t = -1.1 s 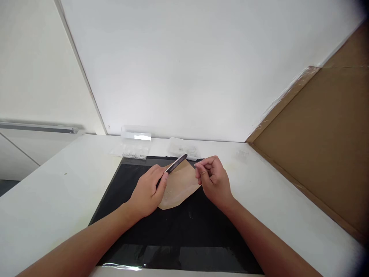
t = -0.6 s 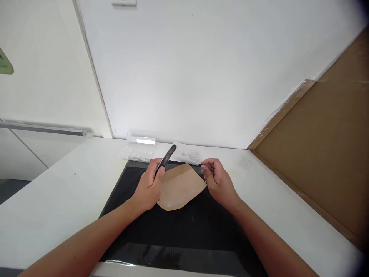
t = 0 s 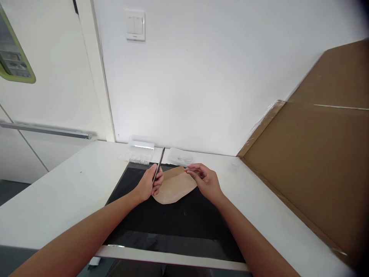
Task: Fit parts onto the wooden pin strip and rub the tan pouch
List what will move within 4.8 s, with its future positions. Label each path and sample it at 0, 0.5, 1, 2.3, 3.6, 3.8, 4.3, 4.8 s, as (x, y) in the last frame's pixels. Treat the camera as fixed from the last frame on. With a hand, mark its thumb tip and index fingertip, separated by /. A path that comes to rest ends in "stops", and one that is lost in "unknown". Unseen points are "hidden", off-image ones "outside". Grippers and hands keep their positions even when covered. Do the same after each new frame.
dark slim nail file: (159, 164) (168, 166) (175, 172) (167, 165) (156, 159) (156, 159) (158, 159) (161, 160)
left hand: (158, 163)/(158, 177) (171, 173)/(171, 183) (175, 180)/(176, 192) (161, 173)/(167, 166) (154, 165)/(157, 171) (154, 165)/(155, 174) (155, 165)/(159, 169) (157, 166)/(162, 162)
right hand: (189, 170)/(188, 168) (183, 173)/(180, 174) (179, 176)/(178, 177) (195, 168)/(195, 168) (207, 163)/(211, 168) (209, 164)/(213, 168) (217, 163)/(220, 166) (213, 164)/(216, 166)

